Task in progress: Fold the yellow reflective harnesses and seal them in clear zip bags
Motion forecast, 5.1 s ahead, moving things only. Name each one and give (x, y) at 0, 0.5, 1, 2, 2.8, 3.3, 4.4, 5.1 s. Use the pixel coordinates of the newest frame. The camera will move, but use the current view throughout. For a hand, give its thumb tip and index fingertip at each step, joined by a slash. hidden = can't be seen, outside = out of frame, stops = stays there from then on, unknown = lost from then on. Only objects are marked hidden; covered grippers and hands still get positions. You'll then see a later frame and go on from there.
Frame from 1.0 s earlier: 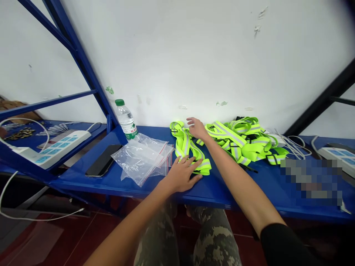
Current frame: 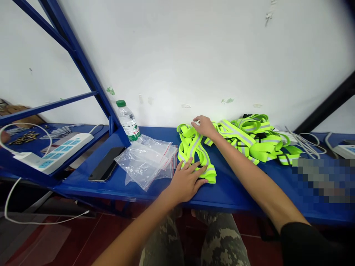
yellow reflective harness: (194, 150) (193, 144) (192, 142) (196, 142) (198, 143) (198, 145) (201, 155) (203, 153)
left hand: (207, 181)/(209, 168) (205, 168)/(201, 153) (201, 163)/(199, 152) (206, 153)/(198, 161) (200, 152)/(200, 157) (196, 151)/(197, 152) (200, 153)/(199, 155) (200, 153)/(199, 149)
right hand: (192, 123)/(193, 122) (207, 170)/(201, 160) (206, 168)/(200, 157) (207, 154)/(208, 161) (205, 160)/(203, 156) (200, 173)/(200, 160) (182, 145)/(187, 134) (191, 135)/(193, 132)

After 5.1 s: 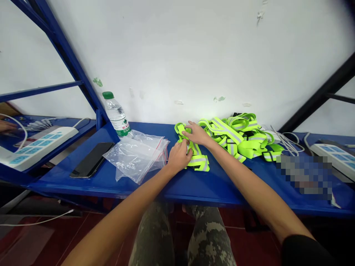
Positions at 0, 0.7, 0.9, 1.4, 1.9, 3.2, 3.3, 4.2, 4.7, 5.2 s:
yellow reflective harness: (193, 150) (189, 143) (189, 142) (190, 143) (191, 145) (192, 143) (192, 144) (192, 152) stops
left hand: (190, 149)/(189, 146) (185, 144)/(185, 143) (184, 140)/(183, 143) (185, 140)/(183, 142) (185, 144)/(185, 139) (189, 142)/(186, 146) (187, 141)/(185, 145) (191, 142)/(188, 143) (200, 155)/(192, 150) (191, 141)/(187, 147)
right hand: (181, 132)/(184, 128) (193, 165)/(188, 159) (194, 159)/(190, 156) (193, 147)/(194, 154) (193, 148)/(191, 151) (196, 147)/(194, 148) (196, 144)/(195, 147) (192, 143)/(193, 151) (193, 143)/(195, 150) (192, 149)/(195, 151)

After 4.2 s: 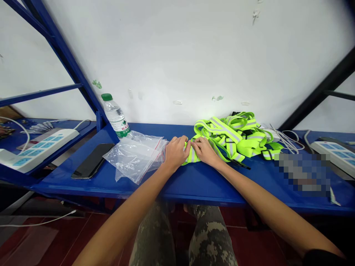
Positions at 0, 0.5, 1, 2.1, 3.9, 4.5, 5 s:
yellow reflective harness: (191, 151) (193, 150) (191, 151) (187, 148) (193, 140) (190, 143) (194, 141)
clear zip bag: hidden hidden hidden hidden (163, 131) (164, 127) (172, 121)
left hand: (190, 142)/(187, 143) (199, 155)/(192, 149) (190, 141)/(186, 147) (183, 137)/(182, 135) (179, 132)/(181, 133) (182, 130)/(184, 132) (189, 134)/(190, 134)
right hand: (191, 143)/(192, 151) (192, 143)/(195, 149) (191, 149)/(194, 151) (183, 157)/(182, 141) (189, 142)/(194, 133) (184, 148)/(186, 138) (187, 145)/(194, 132)

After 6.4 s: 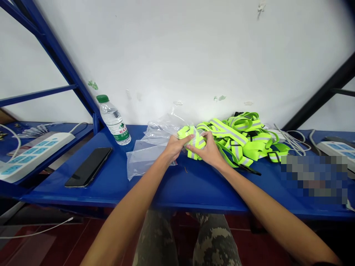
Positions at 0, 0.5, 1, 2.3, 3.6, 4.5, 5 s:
yellow reflective harness: (192, 140) (179, 134) (186, 135) (185, 131) (179, 126) (183, 127) (181, 129)
clear zip bag: (177, 127) (169, 129) (179, 130) (187, 132) (182, 128) (185, 130) (183, 131)
left hand: (196, 137)/(194, 132) (175, 124)/(173, 126) (185, 128)/(184, 129) (199, 137)/(198, 135) (194, 135)/(190, 145) (197, 135)/(194, 132) (194, 133)/(191, 131)
right hand: (189, 147)/(200, 137) (189, 143)/(190, 145) (192, 143)/(196, 139) (196, 143)/(201, 139) (203, 132)/(203, 137) (203, 135)/(205, 138) (200, 140)/(202, 138)

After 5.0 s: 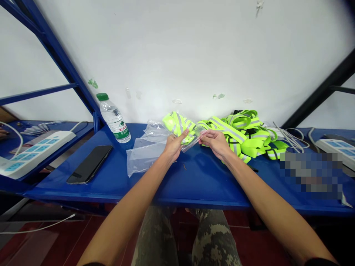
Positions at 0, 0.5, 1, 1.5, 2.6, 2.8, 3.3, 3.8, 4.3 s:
right hand: (198, 137)/(201, 135) (197, 139)/(201, 134) (195, 140)/(199, 136) (192, 144)/(195, 137) (184, 151)/(191, 137) (185, 149)/(188, 142) (189, 141)/(190, 146) (195, 136)/(195, 143) (201, 131)/(200, 137)

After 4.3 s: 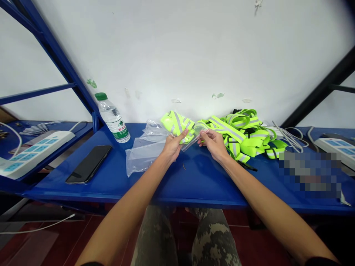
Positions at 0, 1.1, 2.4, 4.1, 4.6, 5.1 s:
yellow reflective harness: (178, 126) (191, 136) (184, 130) (181, 134) stops
clear zip bag: (181, 128) (191, 136) (183, 131) (179, 135) stops
yellow reflective harness: (226, 134) (226, 134) (226, 134) (212, 125) (196, 120) (208, 110)
left hand: (190, 130)/(189, 129) (187, 131)/(188, 135) (170, 136)/(171, 134) (186, 98)/(188, 91) (162, 70)/(167, 69) (163, 92)/(165, 93)
right hand: (199, 131)/(199, 137) (193, 134)/(194, 132) (178, 149)/(180, 140) (229, 136)/(220, 125) (205, 130)/(207, 112) (234, 87)/(232, 78)

